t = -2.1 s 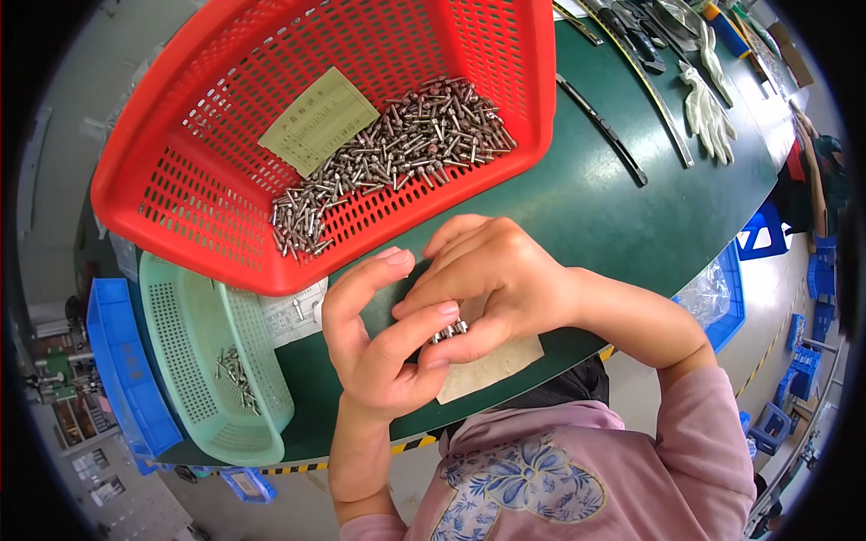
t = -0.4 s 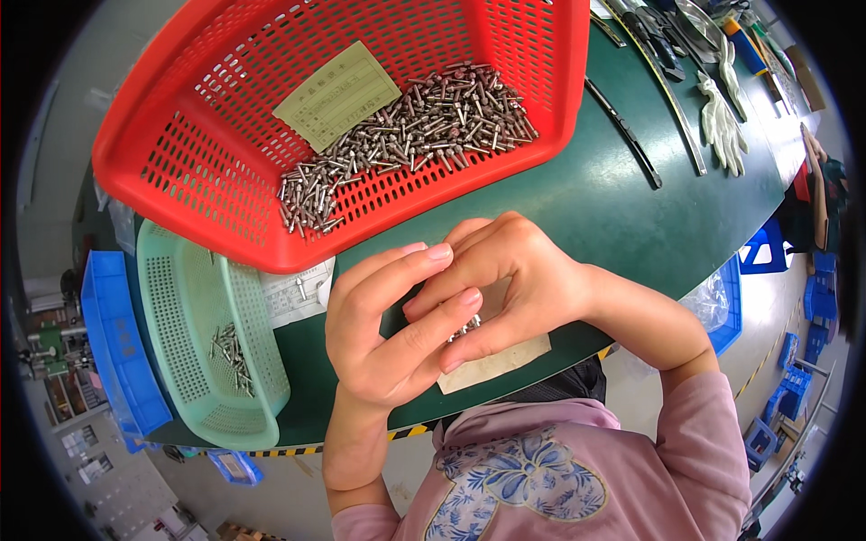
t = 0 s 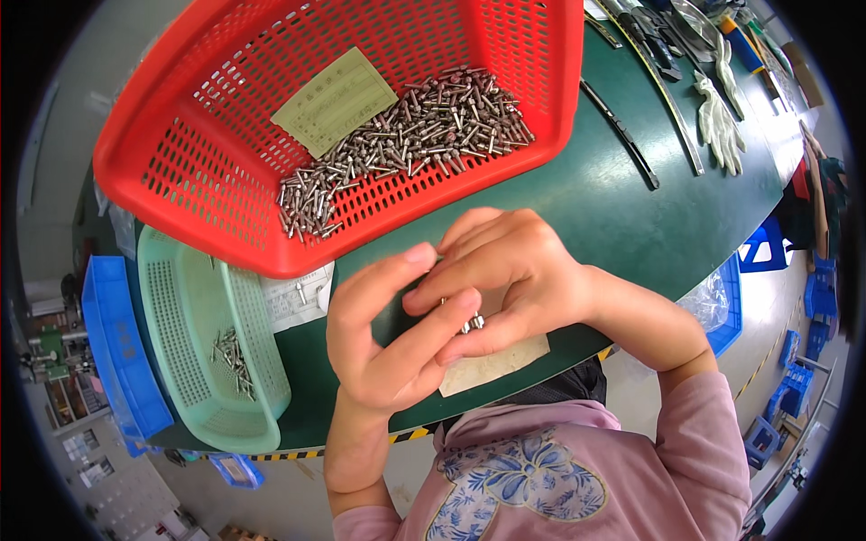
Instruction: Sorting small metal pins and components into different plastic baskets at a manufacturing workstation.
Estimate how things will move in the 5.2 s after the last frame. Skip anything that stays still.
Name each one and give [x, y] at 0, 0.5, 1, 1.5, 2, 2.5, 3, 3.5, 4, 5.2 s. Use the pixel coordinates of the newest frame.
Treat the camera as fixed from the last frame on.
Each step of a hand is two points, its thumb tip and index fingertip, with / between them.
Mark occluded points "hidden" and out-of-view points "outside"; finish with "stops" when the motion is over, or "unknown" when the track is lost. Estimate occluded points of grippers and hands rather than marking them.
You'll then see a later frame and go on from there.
small bunch of steel pins: [468, 322] [457, 311] [452, 308] [453, 308] [452, 308] [452, 311] [463, 315] [477, 329] hidden hidden
left hand: [459, 315]/[467, 291] [431, 319]/[451, 285] [453, 320]/[478, 297] [459, 320]/[482, 296] [458, 321]/[480, 297] [463, 313]/[478, 290] [467, 307]/[481, 281] [464, 300]/[481, 280] unknown
right hand: [446, 353]/[426, 305] [435, 312]/[414, 272] [436, 322]/[412, 260] [436, 325]/[420, 263] [437, 325]/[418, 267] [447, 306]/[414, 258] [441, 306]/[414, 235] [449, 278]/[415, 234] [449, 275]/[416, 237] [450, 252]/[437, 231]

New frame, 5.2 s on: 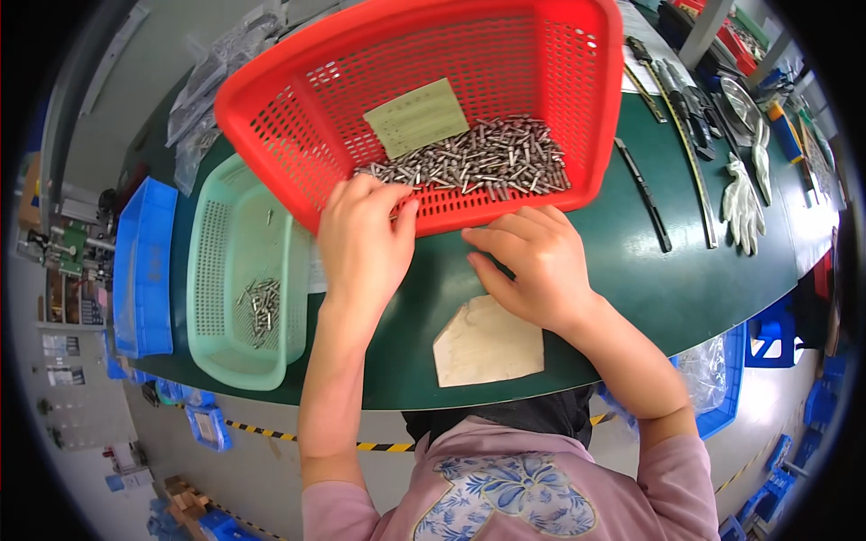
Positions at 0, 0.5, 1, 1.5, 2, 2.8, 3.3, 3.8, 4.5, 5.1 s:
small bunch of steel pins: hidden hidden hidden hidden hidden hidden hidden [481, 231] [474, 270] [482, 282]
left hand: [408, 203]/[399, 191] [419, 173]/[412, 177] [432, 223]/[423, 222] [468, 203]/[477, 194] [489, 188]/[475, 191] [489, 188]/[483, 185] [493, 181]/[489, 177] [468, 220]/[475, 224] [470, 269]/[468, 267] [472, 280]/[492, 283]
right hand: [482, 263]/[477, 241] [511, 214]/[509, 199] [520, 178]/[516, 168] [539, 182]/[542, 174] [564, 177]/[570, 169] [564, 173]/[573, 171] [557, 175]/[566, 172] [501, 244]/[507, 235] [481, 287]/[466, 244] [483, 298]/[468, 255]

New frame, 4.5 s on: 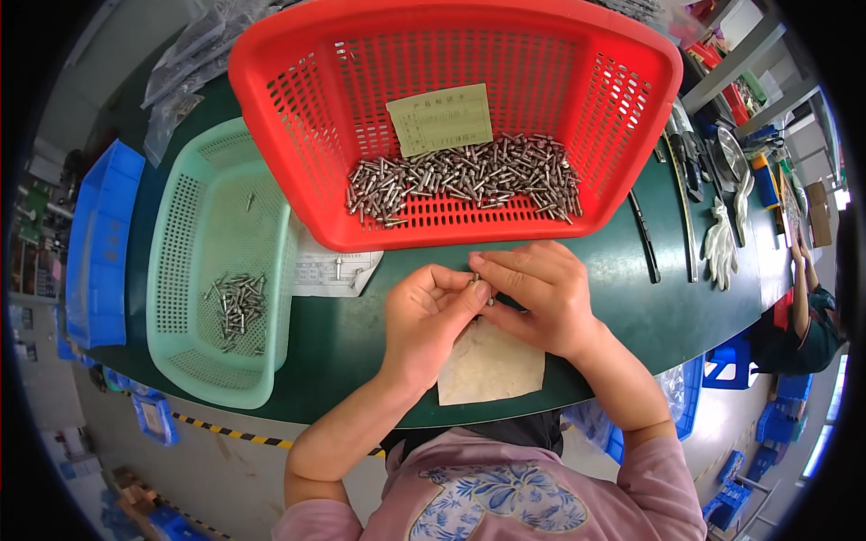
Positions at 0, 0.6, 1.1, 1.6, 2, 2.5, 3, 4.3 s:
small bunch of steel pins: [480, 287] [488, 299] [501, 317] [499, 316] [493, 304] [488, 306] [492, 311] [500, 325]
left hand: [477, 285]/[472, 282] [479, 296]/[493, 300] [490, 310]/[501, 316] [476, 302]/[497, 314] [467, 287]/[499, 297] [483, 307]/[498, 309] [475, 297]/[500, 308] [442, 310]/[479, 314]
right hand: [482, 304]/[479, 260] [486, 315]/[480, 272] [478, 326]/[471, 276] [475, 318]/[471, 279] [472, 317]/[473, 267] [473, 319]/[469, 266] [472, 320]/[467, 272] [476, 348]/[476, 301]

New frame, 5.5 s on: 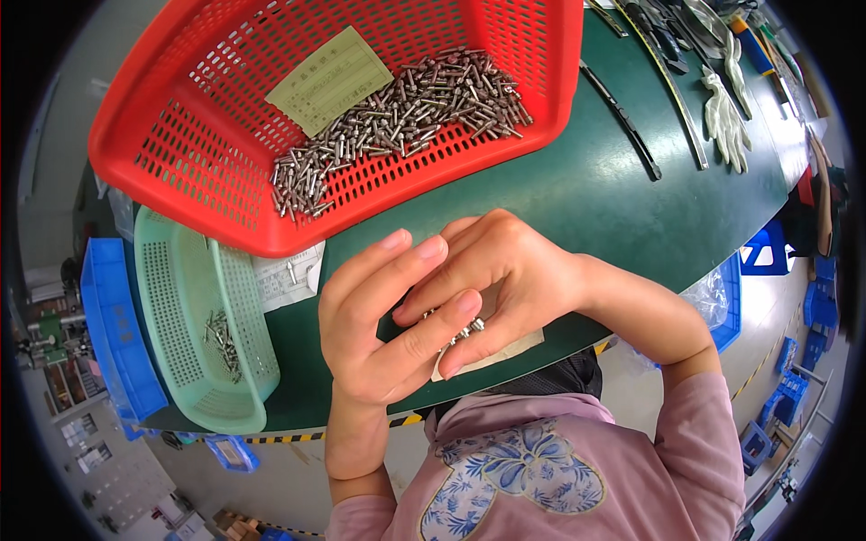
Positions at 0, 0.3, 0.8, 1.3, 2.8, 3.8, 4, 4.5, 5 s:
small bunch of steel pins: [464, 327] [465, 326] [466, 325] [463, 301] [454, 304] stops
left hand: [466, 320]/[475, 289] [463, 320]/[474, 286] [464, 317]/[476, 283] [409, 294]/[384, 237] [462, 315]/[485, 290] [464, 319]/[484, 290] [466, 314]/[481, 288] [473, 316]/[470, 306] [463, 313]/[479, 298]
right hand: [447, 368]/[409, 316] [445, 363]/[410, 315] [448, 364]/[412, 315] [443, 341]/[419, 286] [437, 325]/[406, 269] [438, 325]/[408, 267] [437, 326]/[407, 272] [436, 317]/[410, 278] [433, 318]/[412, 278]

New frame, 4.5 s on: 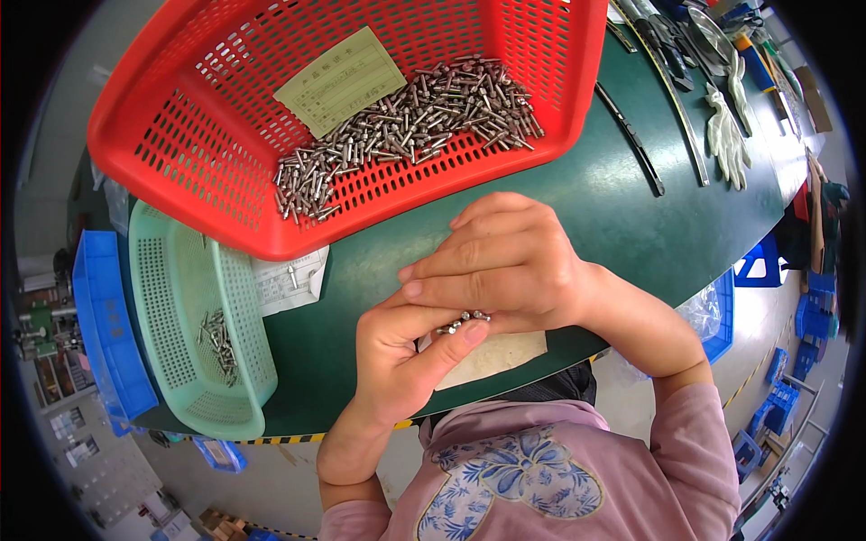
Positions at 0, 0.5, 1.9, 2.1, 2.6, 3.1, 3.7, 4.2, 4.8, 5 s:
small bunch of steel pins: hidden hidden hidden hidden hidden hidden hidden hidden [434, 194] [447, 215]
left hand: [480, 326]/[476, 315] [471, 323]/[486, 309] [239, 362]/[229, 349] [217, 347]/[197, 332] [418, 190]/[407, 165] [454, 125]/[459, 109] [343, 153]/[339, 144] [380, 177]/[380, 163] [421, 200]/[440, 190] [427, 215]/[442, 196]
right hand: [444, 327]/[420, 287] [441, 327]/[421, 287] [471, 250]/[446, 223] [472, 232]/[467, 217] [584, 96]/[582, 85] [569, 104]/[568, 97] [480, 151]/[482, 151] [468, 149]/[481, 145] [456, 228]/[434, 211] [447, 237]/[430, 192]

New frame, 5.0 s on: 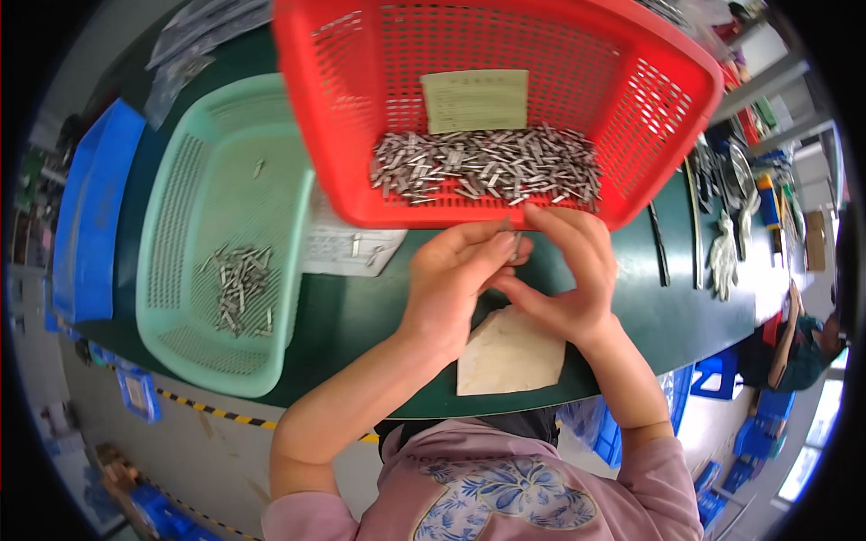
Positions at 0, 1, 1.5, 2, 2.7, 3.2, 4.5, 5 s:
small bunch of steel pins: [516, 245] [511, 269] [513, 278] [522, 294] [529, 317] [530, 340] [525, 334] [527, 329]
left hand: [503, 238]/[514, 228] [494, 259]/[511, 270] [509, 284]/[518, 284] [510, 281]/[525, 290] [521, 294]/[547, 283] [527, 322]/[557, 317] [517, 316]/[552, 307] [517, 313]/[554, 301]
right hand: [511, 262]/[526, 220] [510, 282]/[518, 248] [498, 301]/[507, 252] [494, 300]/[510, 257] [501, 339]/[511, 293] [506, 372]/[500, 315] [508, 366]/[500, 300] [510, 362]/[501, 295]

